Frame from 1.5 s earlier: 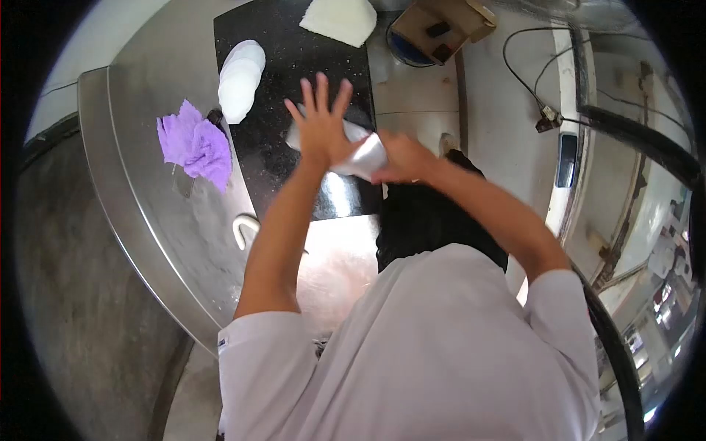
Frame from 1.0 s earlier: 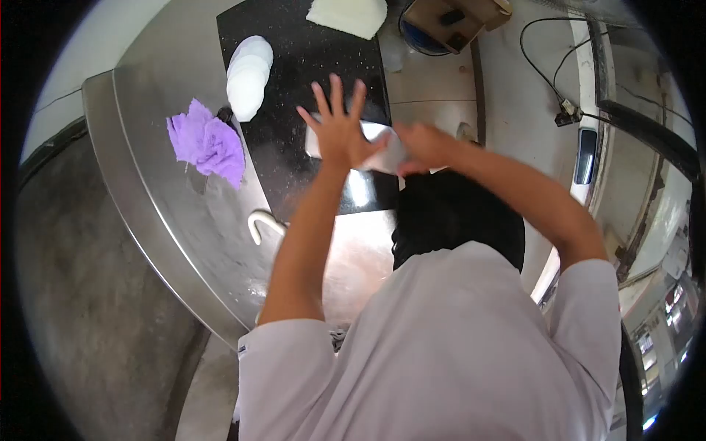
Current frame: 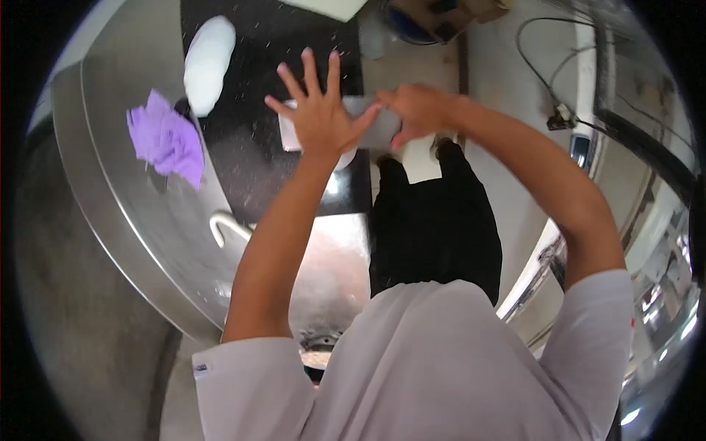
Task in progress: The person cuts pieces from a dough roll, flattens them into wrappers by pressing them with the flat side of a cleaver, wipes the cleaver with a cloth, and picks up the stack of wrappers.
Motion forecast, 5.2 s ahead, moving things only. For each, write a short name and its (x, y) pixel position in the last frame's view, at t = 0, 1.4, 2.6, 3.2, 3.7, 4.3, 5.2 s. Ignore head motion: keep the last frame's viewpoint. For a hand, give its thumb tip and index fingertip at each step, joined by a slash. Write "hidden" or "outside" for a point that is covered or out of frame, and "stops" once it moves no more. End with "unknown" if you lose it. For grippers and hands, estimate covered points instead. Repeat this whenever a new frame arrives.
green-handled cleaver: (357, 121) (343, 96) (359, 129) (410, 142) (352, 203) (328, 119) (314, 90)
round dough wrapper: (343, 159) (343, 159) (343, 159) (327, 165) (300, 172) (190, 98) hidden
left hand: (379, 102)/(337, 51) (355, 74)/(321, 22) (327, 132)/(349, 119) (314, 144)/(318, 138) (279, 152)/(274, 144) (187, 105)/(165, 95) (202, 54)/(182, 12)
right hand: (399, 137)/(384, 93) (362, 115)/(349, 72) (376, 162)/(382, 136) (434, 186)/(446, 167) (387, 226)/(388, 203) (377, 126)/(378, 110) (361, 88)/(364, 76)

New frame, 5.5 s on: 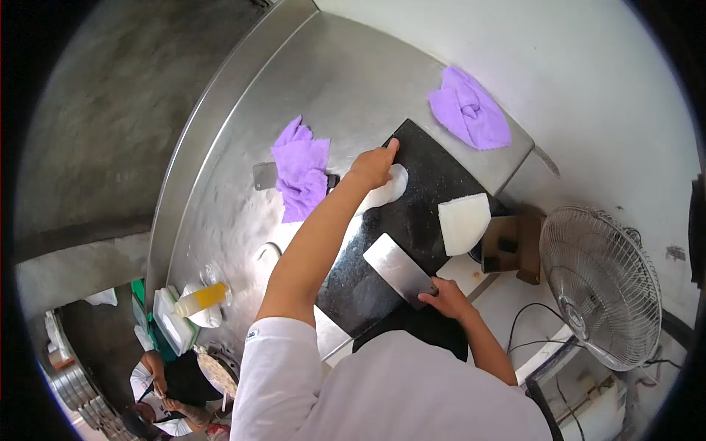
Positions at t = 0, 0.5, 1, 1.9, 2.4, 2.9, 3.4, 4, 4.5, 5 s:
green-handled cleaver: (399, 270) (402, 273) (405, 267) (344, 280) (368, 296) (428, 285) (407, 265) (333, 285) (323, 304) (379, 304)
stack of white wrappers: (387, 189) (388, 189) (377, 193) (251, 349) (249, 325) (315, 255) (315, 255) (214, 341) (213, 334) (256, 287)
left hand: (387, 173)/(393, 146) (391, 168)/(393, 160) (389, 179)/(397, 168) (251, 356)/(243, 350) (247, 333)/(240, 329) (299, 273)/(295, 269) (296, 265)/(287, 262) (206, 346)/(206, 345) (204, 340)/(204, 337) (239, 296)/(236, 289)
right hand: (420, 294)/(426, 286) (419, 295)/(423, 283) (420, 293)/(423, 279) (358, 307)/(362, 293) (374, 322)/(381, 319) (426, 314)/(433, 308) (413, 294)/(418, 285) (345, 312)/(351, 301) (334, 328)/(341, 319) (385, 333)/(393, 326)

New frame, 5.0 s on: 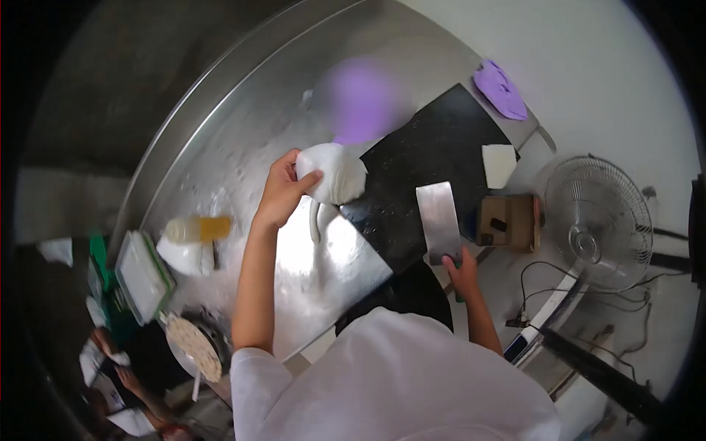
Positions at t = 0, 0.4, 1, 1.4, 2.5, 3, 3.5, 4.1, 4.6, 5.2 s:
green-handled cleaver: (439, 223) (458, 221) (472, 198) (412, 198) (300, 249) (452, 225) (492, 236) (472, 274) (492, 260) (529, 181)
stack of white wrappers: (332, 173) (443, 124) (449, 113) stops
small piece of white dough: hidden hidden hidden hidden (283, 261) (363, 241) (402, 248) (420, 240) (423, 228) hidden
long dough roll: (316, 218) (316, 218) (316, 218) (320, 187) (316, 205) stops
left hand: (321, 170)/(317, 162) (452, 115)/(458, 109) (439, 89)/(440, 81) (314, 239)/(306, 231) (283, 260)/(280, 259) (359, 240)/(361, 237) (401, 247)/(401, 242) (420, 234)/(419, 232) (422, 226)/(422, 218) (460, 244)/(464, 203)
right hand: (445, 253)/(451, 247) (471, 250)/(476, 244) (487, 222)/(491, 218) (441, 213)/(443, 204) (321, 269)/(324, 254) (450, 255)/(454, 245) (485, 261)/(489, 256) (456, 298)/(461, 298) (482, 281)/(485, 285) (519, 200)/(516, 202)

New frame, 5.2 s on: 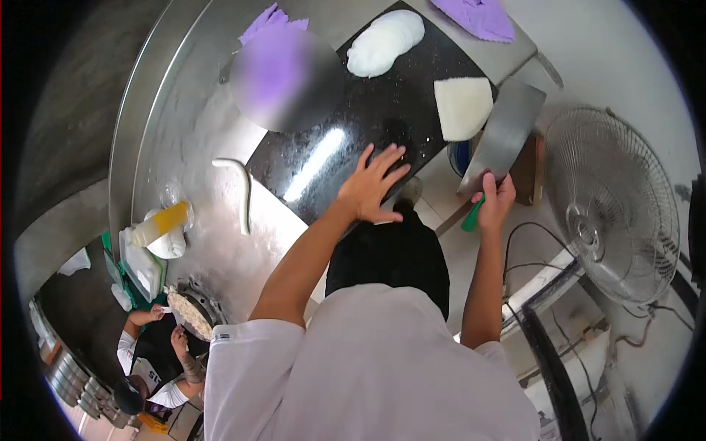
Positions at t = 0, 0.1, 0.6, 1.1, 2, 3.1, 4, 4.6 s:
green-handled cleaver: (503, 138) (508, 126) (477, 123) (479, 173) (432, 272) (358, 193) (357, 208) (370, 199)
small piece of white dough: hidden hidden hidden hidden (327, 227) hidden hidden (359, 210)
left hand: (399, 217)/(406, 164) (394, 217)/(393, 164) (393, 212)/(382, 168) (386, 204)/(379, 163) (383, 174)/(372, 139) (375, 208)/(405, 164) (375, 224)/(409, 191) (395, 206)/(420, 167)
right hand: (483, 166)/(481, 167) (488, 151)/(483, 152) (471, 145)/(477, 155) (465, 197)/(462, 212) (417, 290)/(417, 298) (355, 232)/(386, 219) (349, 245)/(380, 229) (376, 239)/(403, 212)

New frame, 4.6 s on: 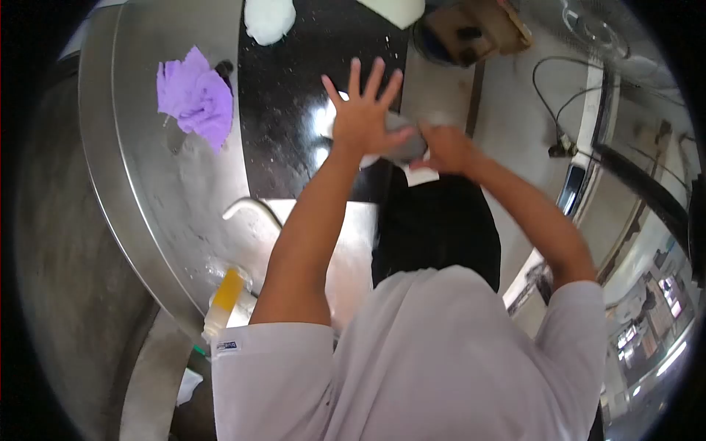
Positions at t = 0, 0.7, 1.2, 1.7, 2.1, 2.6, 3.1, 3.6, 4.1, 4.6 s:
green-handled cleaver: (381, 135) (372, 117) (379, 125) (383, 118) (383, 111) (380, 86) (370, 101) (368, 96) (413, 172) (386, 87)
left hand: (409, 123)/(399, 68) (397, 105)/(369, 49) (403, 117)/(384, 60) (408, 105)/(387, 50) (410, 104)/(389, 47) (406, 77)/(386, 18) (395, 98)/(404, 42) (399, 94)/(398, 36) (354, 123)/(379, 110) (362, 120)/(366, 115)
right hand: (416, 168)/(421, 125) (411, 141)/(408, 99) (417, 154)/(414, 111) (423, 140)/(413, 94) (420, 138)/(409, 91) (414, 117)/(411, 73) (396, 139)/(409, 97) (405, 129)/(410, 87) (428, 215)/(443, 180) (406, 132)/(413, 103)

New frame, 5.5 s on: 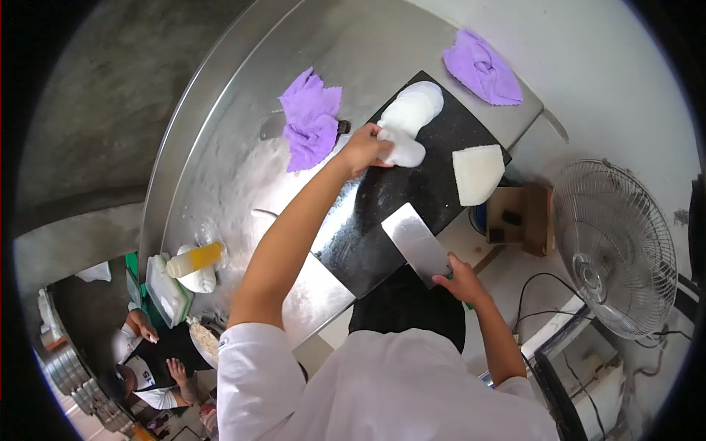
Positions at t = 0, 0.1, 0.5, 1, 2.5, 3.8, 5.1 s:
green-handled cleaver: (417, 245) (418, 242) (416, 232) (405, 217) (258, 267) (234, 208) (230, 199)
small piece of white dough: (403, 149) (390, 139) (391, 134) (395, 127) hidden hidden hidden
purple cloth: (310, 118) (310, 118) (310, 118) (310, 118) (310, 121) (280, 196) (277, 181)
black-handled knife: (272, 127) (272, 127) (272, 127) (272, 127) (272, 127) (241, 219) (238, 214)
left hand: (393, 141)/(388, 135) (384, 140)/(377, 127) (380, 132)/(373, 120) (364, 133)/(353, 119) (308, 293)/(306, 306) (269, 242)/(270, 246) (265, 239)/(266, 242)
right hand: (435, 275)/(445, 258) (437, 272)/(447, 257) (440, 261)/(447, 239) (431, 243)/(440, 225) (304, 140)/(298, 111) (272, 201)/(270, 190) (271, 180)/(268, 171)

